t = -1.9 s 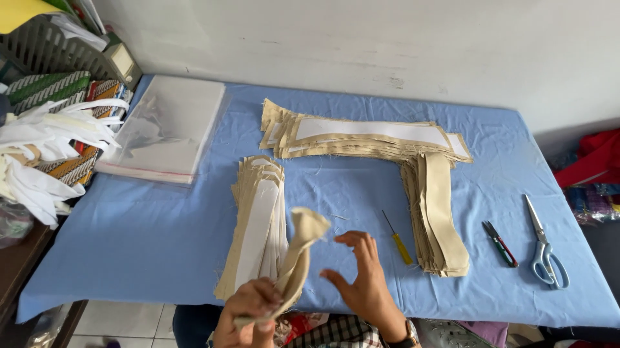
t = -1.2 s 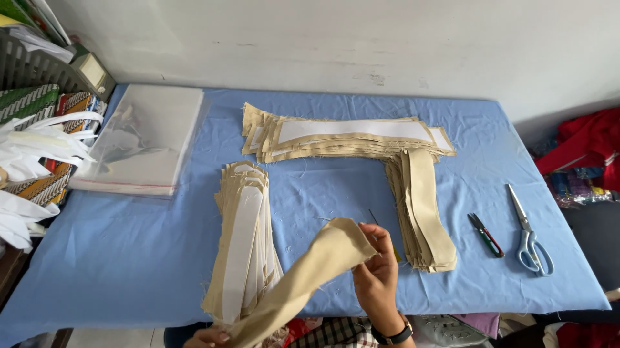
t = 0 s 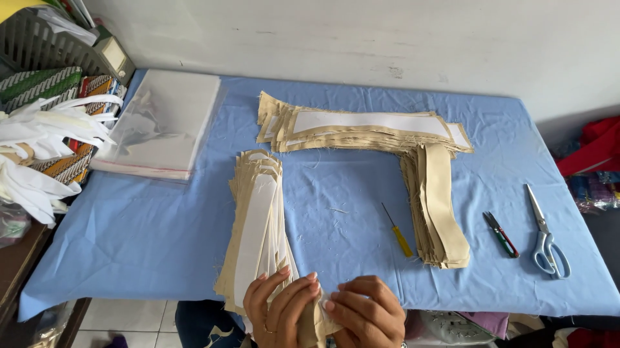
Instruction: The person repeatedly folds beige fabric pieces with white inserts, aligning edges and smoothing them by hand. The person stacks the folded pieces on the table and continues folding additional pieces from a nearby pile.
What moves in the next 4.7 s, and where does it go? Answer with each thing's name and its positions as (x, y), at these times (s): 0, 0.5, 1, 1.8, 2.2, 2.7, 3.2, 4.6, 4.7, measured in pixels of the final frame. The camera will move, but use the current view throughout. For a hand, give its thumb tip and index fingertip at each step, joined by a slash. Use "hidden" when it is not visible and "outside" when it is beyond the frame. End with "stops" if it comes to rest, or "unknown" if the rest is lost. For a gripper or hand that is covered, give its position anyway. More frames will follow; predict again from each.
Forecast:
beige fabric collar piece: (318, 324) (324, 316) (330, 325) (326, 311) (326, 308) (324, 303) (322, 315) (303, 301) (307, 303)
yellow-handled screwdriver: (398, 234) (398, 234) (398, 234) (398, 234) (398, 234) (398, 234) (398, 234) (348, 290) (346, 293)
left hand: (310, 297)/(318, 287) (306, 302)/(320, 290) (311, 280)/(308, 299) (325, 287)/(310, 286) (313, 283)/(310, 286) (317, 286)/(315, 277) (317, 291)/(317, 302) (276, 270)/(294, 266) (285, 274)/(300, 269)
right hand: (340, 303)/(328, 299) (341, 289)/(328, 282) (331, 305)/(325, 305) (327, 265)/(319, 293) (338, 259)/(340, 273) (342, 268)/(338, 289) (331, 291)/(329, 290) (359, 297)/(355, 292) (355, 298)/(352, 293)

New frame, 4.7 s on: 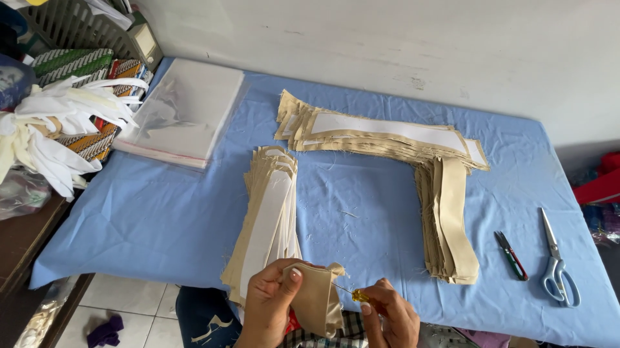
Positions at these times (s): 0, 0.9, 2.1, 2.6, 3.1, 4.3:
beige fabric collar piece: (316, 302) (324, 305) (326, 323) (320, 321) (328, 321) (337, 300)
yellow-handled screwdriver: (356, 295) (358, 300) (363, 307) (355, 303) (355, 307) (392, 228)
left hand: (297, 270)/(311, 267) (333, 289)/(336, 281) (329, 296)/(328, 307) (318, 287)/(326, 279) (332, 295)/(336, 298) (322, 333)/(317, 313)
right hand: (366, 302)/(361, 297) (360, 304)/(360, 300) (362, 314)/(359, 301) (357, 311)/(355, 306) (355, 315)/(348, 311) (380, 265)/(377, 279)

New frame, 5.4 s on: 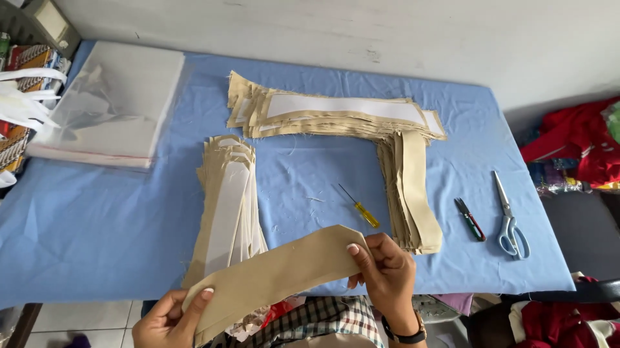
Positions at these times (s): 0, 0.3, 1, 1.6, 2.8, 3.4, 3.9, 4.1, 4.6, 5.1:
beige fabric collar piece: (279, 276) (281, 278) (285, 284) (279, 286) (296, 297) (301, 304) (295, 308) (298, 308) (296, 309) (300, 311)
yellow-handled screwdriver: (360, 209) (360, 209) (360, 209) (360, 209) (328, 292) hidden hidden hidden hidden hidden
left hand: (209, 289)/(206, 302) (208, 295)/(201, 310) (211, 298)/(204, 290) (265, 276)/(268, 272) (294, 276)/(295, 291) (300, 281)/(291, 304) (293, 284)/(284, 309) (299, 286)/(295, 304) (290, 282)/(270, 317) (301, 288)/(276, 321)
right hand: (353, 247)/(357, 256) (362, 245)/(361, 258) (365, 258)/(360, 260) (345, 216)/(367, 196) (330, 295)/(326, 290) (334, 295)/(328, 284) (326, 299)/(323, 300) (325, 299)/(323, 299) (322, 304)/(317, 300) (324, 302)/(328, 305)

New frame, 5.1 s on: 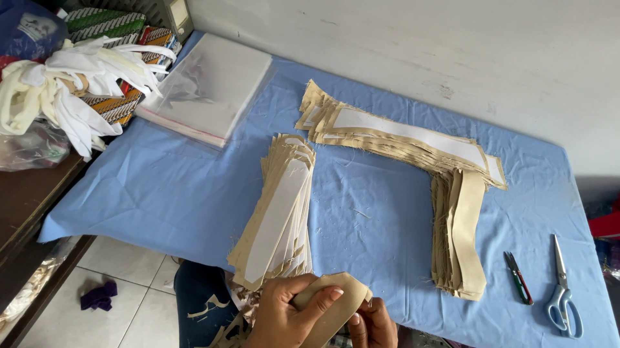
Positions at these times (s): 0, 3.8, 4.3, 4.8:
beige fabric collar piece: (335, 311) (478, 235) (481, 228) (481, 228)
right hand: (354, 312)/(355, 317) (451, 287)/(433, 276) (456, 254)/(496, 237) (438, 254)/(451, 234)

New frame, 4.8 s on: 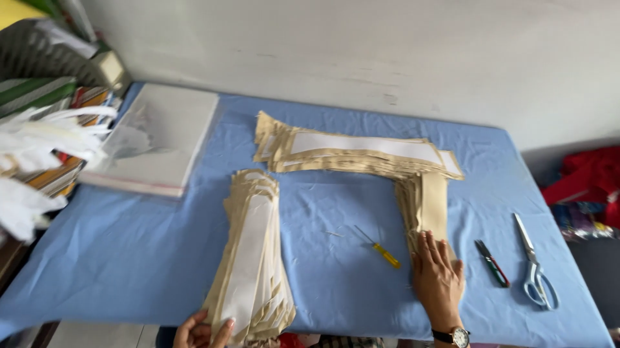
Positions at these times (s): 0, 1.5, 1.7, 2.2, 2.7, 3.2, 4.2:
beige fabric collar piece with white insert: (246, 263) (290, 307) (292, 308) (289, 309) (281, 317) (299, 305) outside
left hand: (232, 322)/(207, 315) (290, 331)/(304, 331) (302, 340)/(303, 333) (300, 338)/(311, 337) (301, 345)/(329, 329) (331, 345)/(334, 342) (312, 345)/(309, 341)
right hand: (414, 254)/(422, 232) (349, 340)/(343, 327) (351, 335)/(351, 346) (350, 331)/(337, 346) (337, 339)/(330, 339) (337, 344)/(345, 324) (327, 326)/(322, 326)

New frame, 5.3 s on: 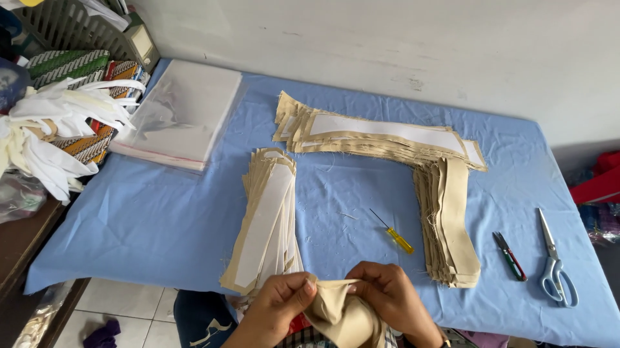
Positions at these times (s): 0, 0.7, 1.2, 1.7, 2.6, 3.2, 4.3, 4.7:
beige fabric collar piece with white insert: (341, 314) (331, 308) (329, 304) (331, 317) (328, 307) (334, 315) (305, 279) (325, 270)
left hand: (315, 281)/(302, 306) (311, 274)/(328, 287) (333, 299)/(334, 289) (332, 301)/(334, 303) (333, 285)/(304, 288) (324, 282)/(321, 282) (248, 316)/(254, 306) (252, 317)/(250, 301)
right hand: (347, 284)/(344, 291) (342, 267)/(355, 292) (333, 265)/(334, 281) (317, 282)/(327, 300) (348, 287)/(345, 290) (344, 284)/(340, 288) (351, 263)/(367, 234) (372, 236)/(390, 215)

